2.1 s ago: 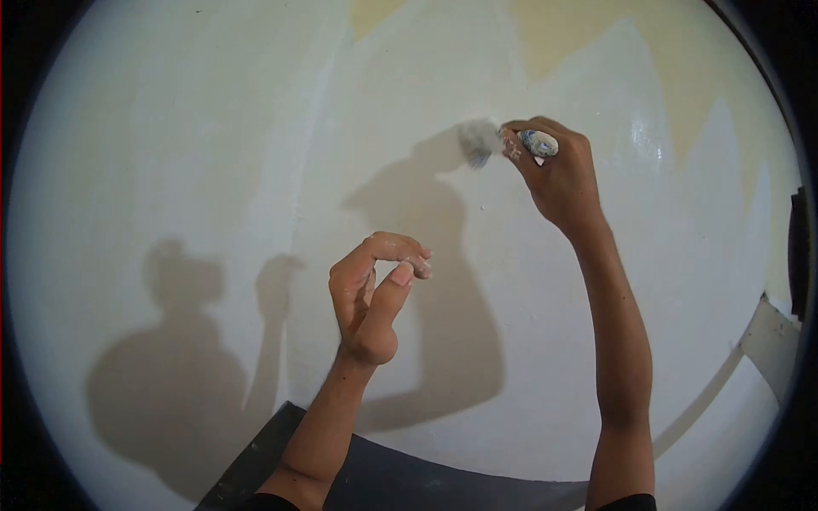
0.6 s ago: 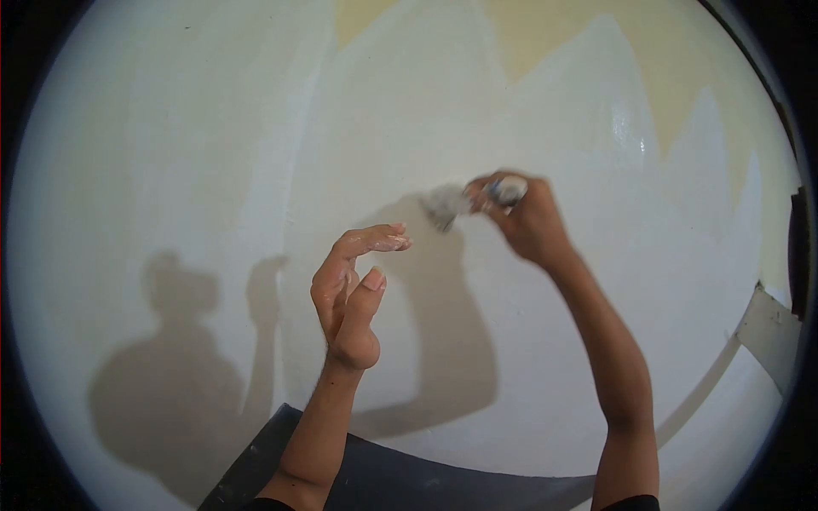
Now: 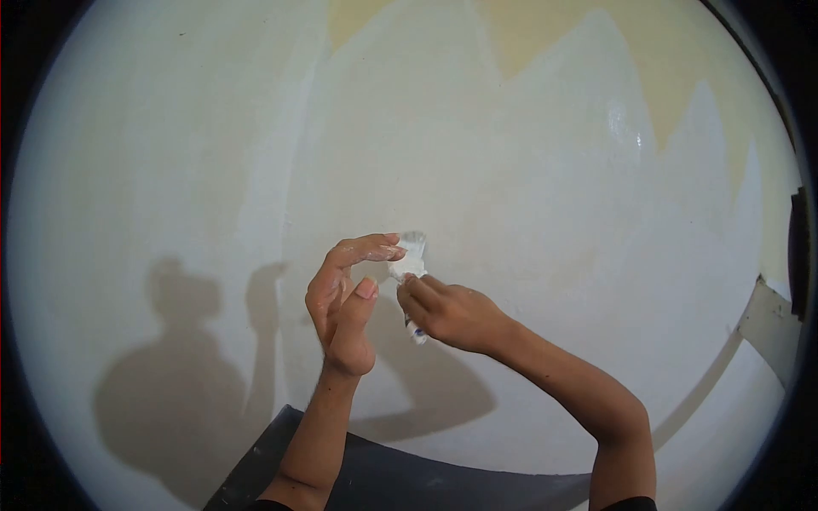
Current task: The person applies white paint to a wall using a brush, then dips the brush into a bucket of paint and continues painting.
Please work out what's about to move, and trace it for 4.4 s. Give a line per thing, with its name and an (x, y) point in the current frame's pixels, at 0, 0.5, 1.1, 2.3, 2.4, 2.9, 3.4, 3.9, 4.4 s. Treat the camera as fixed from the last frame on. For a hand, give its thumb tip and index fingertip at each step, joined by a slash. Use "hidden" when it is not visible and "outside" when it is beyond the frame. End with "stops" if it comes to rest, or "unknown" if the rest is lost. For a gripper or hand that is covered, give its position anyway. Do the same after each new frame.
paintbrush with blue and white handle: (410, 276) (458, 172) (468, 231) (442, 322) (487, 278) (489, 281) (569, 197) (460, 332) (431, 307)
left hand: (368, 289)/(386, 250) (365, 261)/(384, 228) (349, 284)/(369, 253) (395, 293)/(419, 270) (403, 293)/(430, 266) (435, 295)/(460, 266) (444, 310)/(469, 290) (418, 322)/(446, 302) (368, 342)/(392, 314)
right hand: (420, 312)/(412, 296) (460, 209)/(455, 180) (473, 269)/(468, 239) (450, 358)/(439, 338) (492, 303)/(485, 276) (484, 329)/(483, 309) (574, 202)/(571, 190) (457, 371)/(451, 347) (421, 354)/(423, 333)

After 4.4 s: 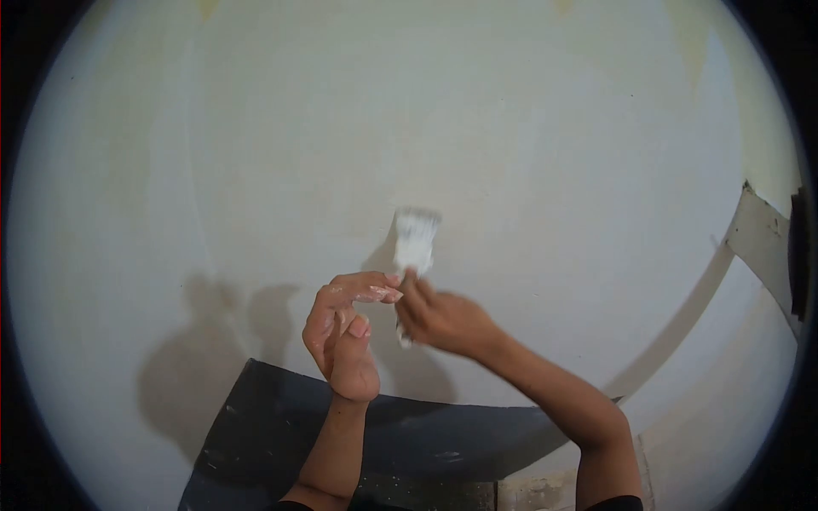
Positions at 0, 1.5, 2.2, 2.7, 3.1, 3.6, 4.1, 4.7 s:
paintbrush with blue and white handle: (413, 262) (488, 156) (465, 142) (381, 317) (414, 105) (352, 213) (325, 186) (316, 50)
left hand: (358, 326)/(374, 290) (396, 306)/(408, 274) (374, 327)/(388, 294) (361, 335)/(368, 301) (353, 321)/(358, 282) (347, 308)/(347, 260) (313, 316)/(321, 242) (301, 324)/(295, 276)
right hand: (414, 311)/(411, 290) (495, 201)/(485, 169) (476, 175)/(465, 145) (388, 318)/(377, 306) (421, 149)/(412, 119) (366, 238)/(352, 220) (332, 246)/(337, 228) (328, 75)/(318, 67)

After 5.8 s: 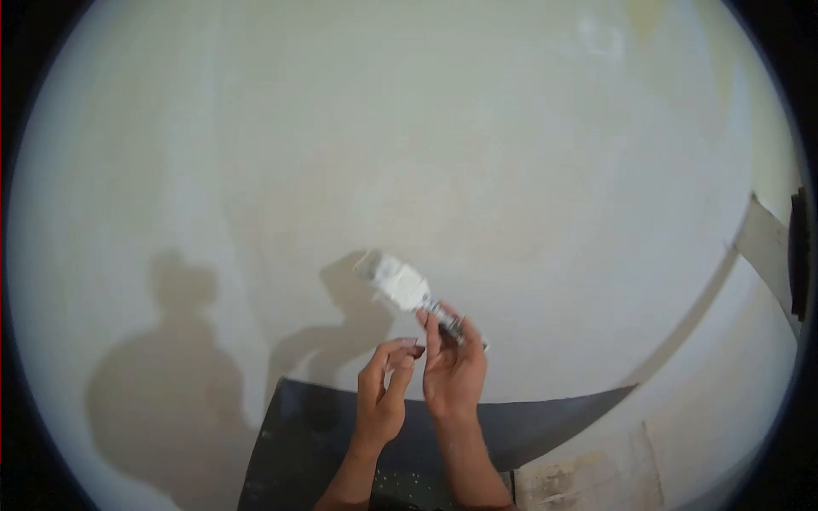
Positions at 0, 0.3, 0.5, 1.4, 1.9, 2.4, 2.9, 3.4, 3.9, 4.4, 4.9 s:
paintbrush with blue and white handle: (419, 298) (330, 310) (286, 307) (313, 306) (262, 254) (210, 42) (212, 35) (214, 11) (215, 0) outside outside
left hand: (365, 358)/(378, 347) (356, 361)/(375, 356) (263, 350)/(290, 351) (306, 362)/(318, 358) (259, 318)/(282, 294) (129, 161)/(144, 156) (138, 155)/(151, 155) (142, 125)/(153, 129) (129, 107)/(139, 113) (145, 99)/(154, 106) (139, 98)/(147, 106)
right hand: (434, 319)/(407, 305) (416, 361)/(409, 336) (284, 355)/(300, 330) (296, 349)/(308, 329) (275, 305)/(261, 277) (218, 87)/(208, 58) (227, 65)/(209, 41) (237, 35)/(209, 18) outside (249, 9)/(223, 4) outside

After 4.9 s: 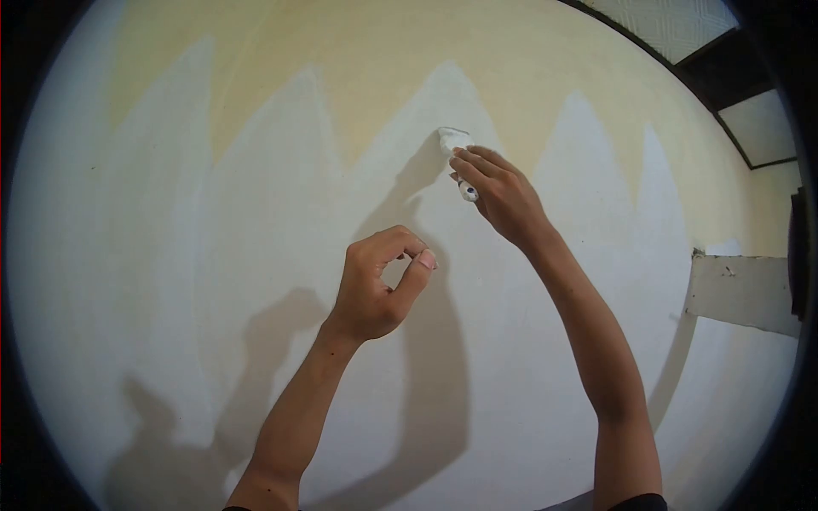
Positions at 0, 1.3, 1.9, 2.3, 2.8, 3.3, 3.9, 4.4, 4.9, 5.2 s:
paintbrush with blue and white handle: (458, 152) (438, 152) (413, 138) (366, 255) (372, 235) (424, 192) (500, 253) (503, 170) (499, 171) (527, 139)
left hand: (424, 257)/(423, 268) (379, 263)/(382, 275) (353, 256)/(358, 269) (335, 264)/(338, 277) (347, 279)/(349, 291) (364, 275)/(366, 286) (449, 286)/(447, 298) (477, 278)/(474, 290) (471, 278)/(468, 289) (468, 273)/(465, 287)
right hand: (473, 189)/(460, 172) (435, 192)/(429, 170) (405, 176)/(405, 158) (373, 283)/(372, 265) (364, 279)/(367, 261) (436, 237)/(419, 217) (506, 286)/(506, 264) (521, 177)/(510, 171) (519, 179)/(507, 177) (529, 159)/(529, 144)

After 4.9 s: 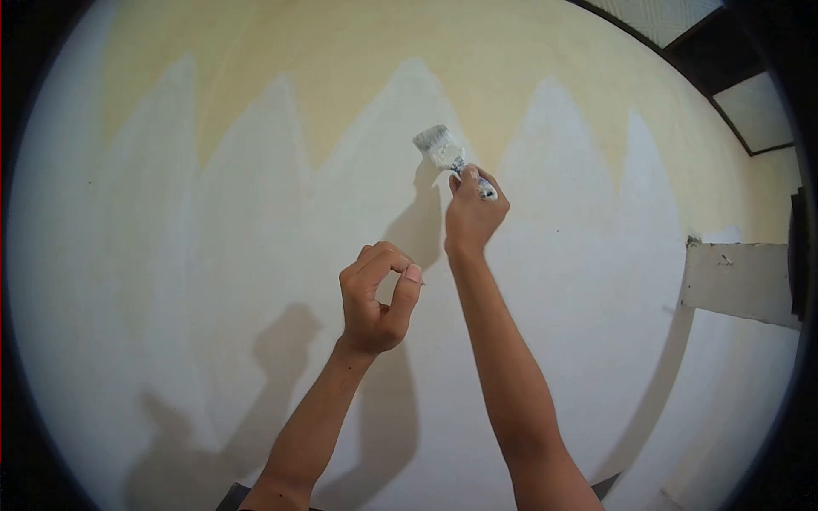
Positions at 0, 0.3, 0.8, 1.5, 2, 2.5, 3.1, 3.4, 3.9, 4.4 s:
paintbrush with blue and white handle: (454, 161) (469, 126) (455, 204) (466, 219) (446, 142) (422, 89) (409, 98) (408, 112) (430, 108) (489, 249)
left hand: (407, 269)/(406, 281) (398, 263)/(398, 278) (421, 265)/(420, 277) (424, 243)/(418, 255) (427, 213)/(423, 225) (397, 162)/(396, 178) (374, 144)/(375, 159) (374, 156)/(375, 170) (407, 175)/(404, 191) (439, 240)/(436, 253)
right hand: (473, 168)/(464, 167) (472, 145)/(474, 130) (468, 229)/(468, 222) (479, 242)/(471, 227) (455, 168)/(451, 156) (423, 114)/(424, 93) (408, 123)/(412, 109) (404, 139)/(411, 133) (433, 131)/(435, 114) (492, 270)/(495, 250)

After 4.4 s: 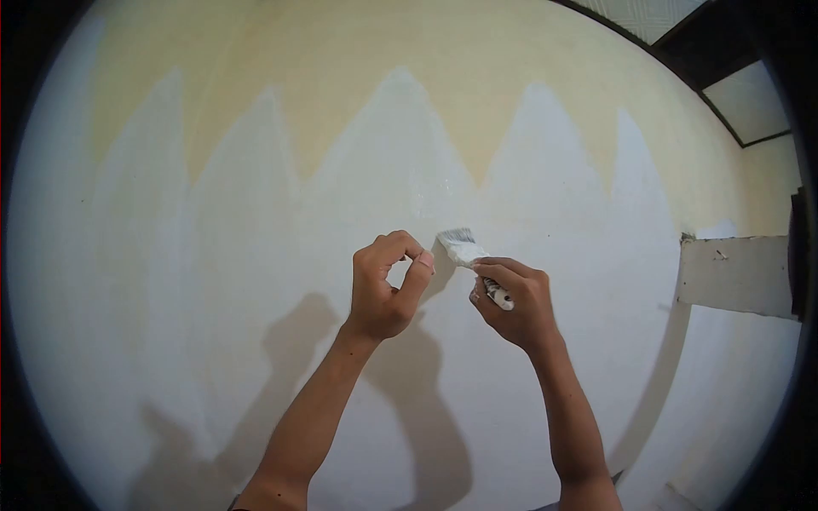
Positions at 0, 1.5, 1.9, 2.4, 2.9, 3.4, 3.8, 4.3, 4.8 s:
paintbrush with blue and white handle: (473, 262) (552, 335) (542, 482) (487, 480) (471, 471) (500, 404) (484, 456) (522, 338) (492, 453)
left hand: (420, 256)/(417, 269) (510, 373)/(504, 380) (505, 504)/outside (486, 500)/(492, 507) (467, 497)/(468, 494) (472, 478)/(483, 479) (477, 479)/(491, 492) (466, 472)/(481, 488) (470, 474)/(478, 487)
right hand: (476, 283)/(478, 263) (556, 360)/(560, 344) (562, 496)/(550, 489) (509, 502)/(492, 493) (474, 496)/(477, 481) (495, 437)/(497, 414) (487, 480)/(487, 457) (527, 370)/(522, 349) (504, 472)/(503, 459)

